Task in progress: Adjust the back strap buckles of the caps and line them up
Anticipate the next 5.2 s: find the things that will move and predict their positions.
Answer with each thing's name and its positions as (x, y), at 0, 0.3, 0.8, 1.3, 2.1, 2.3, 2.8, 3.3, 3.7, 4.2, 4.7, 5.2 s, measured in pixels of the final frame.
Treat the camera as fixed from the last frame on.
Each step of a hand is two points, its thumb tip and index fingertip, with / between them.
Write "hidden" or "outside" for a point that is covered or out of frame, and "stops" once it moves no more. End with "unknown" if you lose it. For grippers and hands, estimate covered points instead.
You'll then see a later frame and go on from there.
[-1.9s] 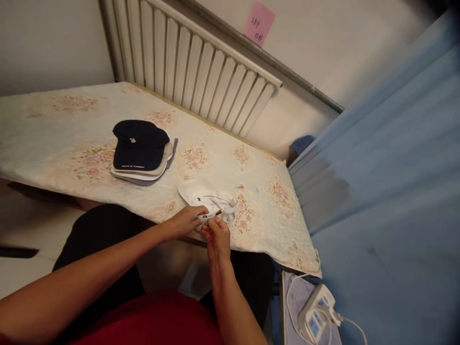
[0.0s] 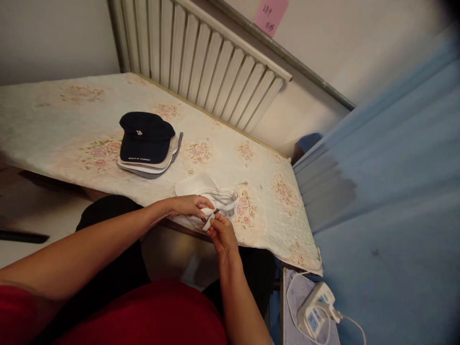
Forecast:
left hand: (206, 218)/(214, 210) (209, 215)/(213, 207) (219, 195)/(218, 190) (223, 200)/(220, 196) (222, 203)/(220, 198) (221, 202)/(219, 197) (217, 201)/(217, 197) (218, 203)/(218, 199) (218, 206)/(218, 202) (213, 213)/(211, 212) (213, 218)/(215, 215) (216, 221)/(215, 220)
right hand: (210, 218)/(212, 219) (208, 219)/(211, 219) (222, 201)/(224, 201) (225, 203)/(227, 204) (223, 205)/(224, 207) (220, 207)/(223, 211) (219, 208)/(222, 212) (224, 206)/(222, 209) (218, 209)/(221, 214) (218, 211)/(220, 215) (221, 215)/(221, 218) (229, 215)/(229, 219)

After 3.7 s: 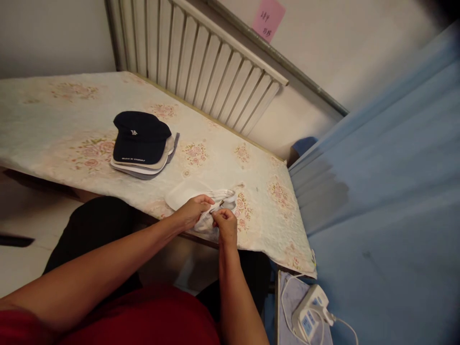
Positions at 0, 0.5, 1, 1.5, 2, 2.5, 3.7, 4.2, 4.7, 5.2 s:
white baseball cap: (205, 210) (203, 203) (203, 204) (202, 206) (201, 204) (202, 206) (226, 200) (211, 207) (207, 212) (196, 215)
left hand: (213, 208)/(213, 204) (208, 215)/(207, 215) (209, 221)/(210, 218) (212, 224)/(210, 223) (213, 221)/(209, 226) (215, 226)/(214, 227) (232, 191)/(232, 193) (196, 195)/(200, 200) (215, 215)/(208, 214) (195, 203)/(190, 201)
right hand: (214, 212)/(216, 217) (213, 214)/(216, 218) (216, 218)/(217, 221) (225, 218)/(224, 222) (222, 222)/(221, 225) (225, 224)/(224, 227) (253, 189)/(249, 188) (222, 209)/(220, 211) (212, 210)/(210, 215) (212, 220)/(214, 226)

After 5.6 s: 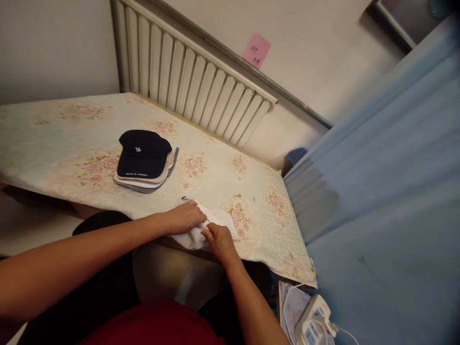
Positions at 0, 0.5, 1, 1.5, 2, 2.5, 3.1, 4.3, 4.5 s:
white baseball cap: (203, 226) (203, 215) (209, 208) (203, 208) (198, 218) (196, 217) (195, 219) (204, 224) (207, 217)
left hand: (200, 226)/(197, 225) (210, 196)/(206, 198) (207, 216)/(205, 219) (199, 220)/(197, 223) (186, 222)/(185, 226) (192, 241)/(188, 239) (178, 243)/(188, 239) (179, 227)/(189, 226) (181, 212)/(190, 211)
right hand: (204, 231)/(206, 236) (220, 217)/(222, 220) (207, 220)/(207, 222) (198, 225)/(196, 229) (193, 236)/(191, 244) (194, 243)/(187, 239) (194, 244)/(188, 240) (234, 217)/(234, 219) (240, 217)/(237, 220)

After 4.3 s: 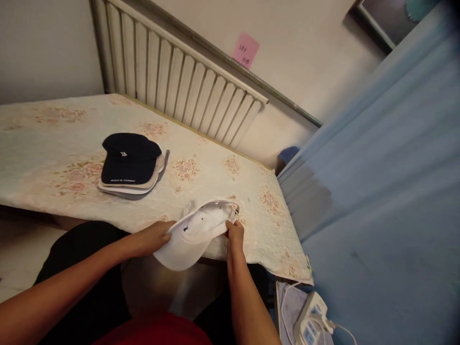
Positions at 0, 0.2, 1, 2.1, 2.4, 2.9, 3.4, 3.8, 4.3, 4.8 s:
white baseball cap: (198, 230) (200, 223) (195, 219) (196, 217) (196, 213) (196, 215) (204, 216) (196, 218) (198, 216) (198, 213)
left hand: (170, 235)/(181, 233) (172, 219)/(181, 217) (201, 237)/(207, 232) (213, 217)/(210, 204) (212, 212)/(211, 199) (211, 218)/(212, 205) (194, 209)/(197, 198) (181, 210)/(181, 210) (181, 203)/(182, 205) (181, 200)/(182, 201)
right hand: (228, 220)/(229, 223) (235, 220)/(232, 223) (226, 225)/(223, 225) (222, 217)/(219, 220) (215, 220)/(220, 213) (225, 227)/(222, 225) (225, 229)/(221, 228) (208, 221)/(204, 218) (199, 207)/(199, 206) (214, 198)/(213, 196)

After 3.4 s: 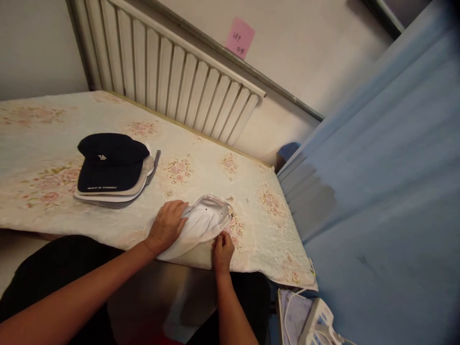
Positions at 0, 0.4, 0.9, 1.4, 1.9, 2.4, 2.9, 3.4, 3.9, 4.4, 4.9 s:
white baseball cap: (198, 223) (189, 227) (191, 223) (192, 220) (185, 217) (193, 202) (185, 210) (173, 224) (165, 222) (171, 208) (169, 200)
left hand: (186, 217)/(189, 205) (172, 218)/(172, 217) (171, 210)/(173, 212) (171, 207)/(173, 208) (171, 207)/(172, 208) (167, 197)/(175, 207) unknown
right hand: (221, 236)/(217, 235) (201, 230)/(197, 227) (193, 213)/(194, 211) (209, 202)/(208, 199) (182, 202)/(182, 200) (203, 192)/(210, 186) (210, 190)/(198, 187) (194, 204)/(184, 201) (191, 209)/(184, 205) (187, 223)/(182, 222) (180, 234)/(183, 224)

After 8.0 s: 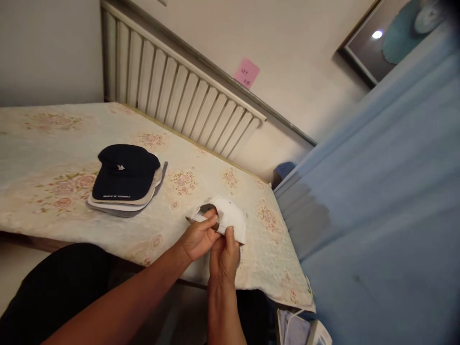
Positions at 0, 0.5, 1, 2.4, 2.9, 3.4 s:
white baseball cap: (222, 218) (239, 226) (240, 225) (246, 230) (228, 222) (224, 225)
left hand: (220, 217)/(224, 209) (218, 216)/(225, 210) (216, 215)/(224, 208) (232, 225)/(241, 218) (208, 210)/(216, 201) (214, 219)/(220, 209)
right hand: (232, 227)/(232, 215) (258, 238)/(255, 226) (260, 238)/(257, 227) (246, 233)/(244, 222) (255, 235)/(254, 220) (252, 238)/(249, 222)

